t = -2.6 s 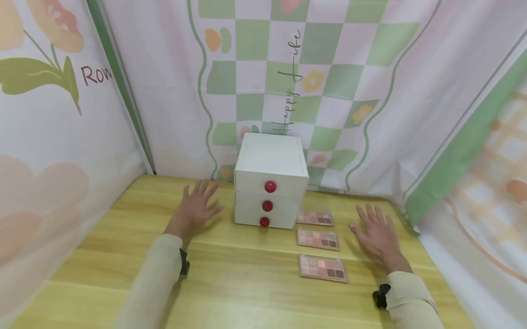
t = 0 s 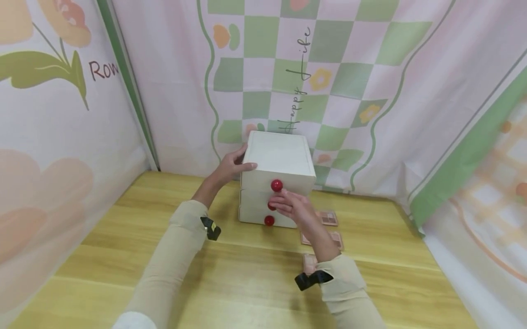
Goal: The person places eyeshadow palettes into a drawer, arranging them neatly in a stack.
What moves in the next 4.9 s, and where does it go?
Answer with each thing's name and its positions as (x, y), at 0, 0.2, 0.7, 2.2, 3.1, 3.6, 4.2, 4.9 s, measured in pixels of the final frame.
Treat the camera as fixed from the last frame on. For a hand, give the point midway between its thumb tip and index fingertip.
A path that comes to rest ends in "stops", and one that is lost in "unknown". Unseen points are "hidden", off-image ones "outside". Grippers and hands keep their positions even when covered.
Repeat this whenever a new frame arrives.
white drawer with red knob: (278, 184) (278, 184) (277, 184) (278, 188) (277, 193) (277, 195) (276, 197) (278, 202)
right hand: (289, 191) (288, 187) (284, 185) (284, 193) (284, 205) (282, 209) (282, 211) (283, 223)

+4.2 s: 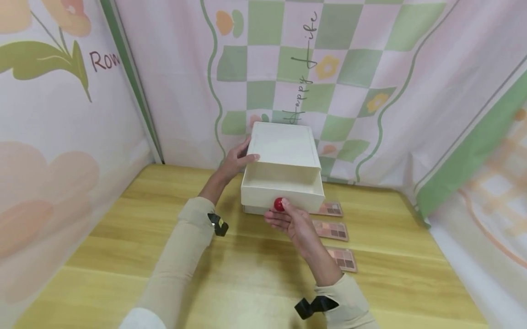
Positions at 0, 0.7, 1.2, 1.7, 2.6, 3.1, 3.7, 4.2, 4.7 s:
white drawer with red knob: (282, 189) (283, 194) (283, 196) (283, 196) stops
right hand: (288, 204) (289, 216) (289, 218) (288, 222) (289, 231) (303, 238) (352, 226) (366, 207) (356, 208)

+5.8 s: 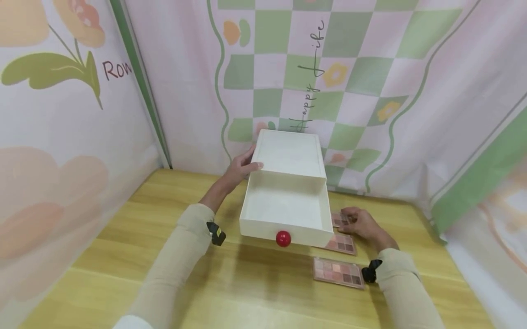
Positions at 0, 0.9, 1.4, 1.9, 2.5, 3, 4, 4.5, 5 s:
pink eyeshadow palette: (338, 220) (338, 221) (339, 219) (344, 209) (351, 197) (356, 190) (339, 187) (324, 193) (306, 194)
right hand: (351, 219) (351, 220) (350, 218) (362, 209) (375, 202) (381, 195) (367, 192) (351, 196) (333, 196)

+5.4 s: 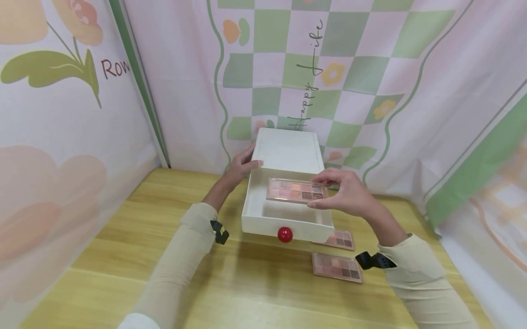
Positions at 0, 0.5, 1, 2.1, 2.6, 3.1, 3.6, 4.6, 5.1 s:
pink eyeshadow palette: (295, 191) (283, 193) (277, 198) (274, 203) stops
right hand: (321, 193) (309, 195) (301, 199) (297, 203) (302, 197) (314, 197) (331, 195) (362, 217) (360, 225)

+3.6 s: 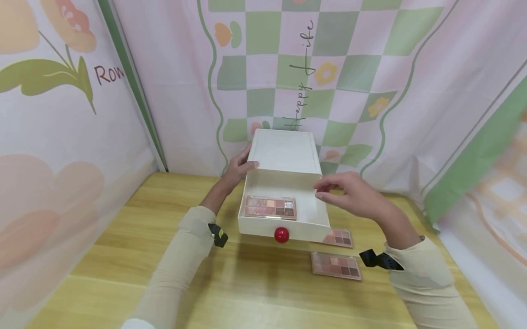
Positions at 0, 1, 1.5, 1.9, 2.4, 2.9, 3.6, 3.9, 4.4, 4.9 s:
right hand: (326, 194) (359, 215) (357, 223) (354, 230) (351, 239) (351, 239) (353, 239) (353, 239) (355, 238) (359, 230)

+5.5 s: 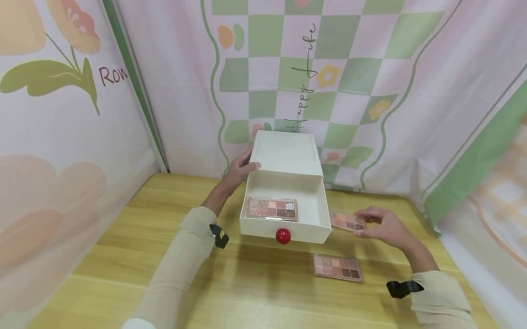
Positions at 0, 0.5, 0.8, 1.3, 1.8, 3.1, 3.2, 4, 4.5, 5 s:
pink eyeshadow palette: (346, 222) (351, 214) (352, 212) (356, 205) (357, 198) (306, 191) (303, 191) (282, 197) (274, 201) (272, 201)
right hand: (365, 224) (374, 218) (378, 215) (383, 209) (385, 203) (334, 194) (329, 194) (308, 198) (299, 202) (296, 203)

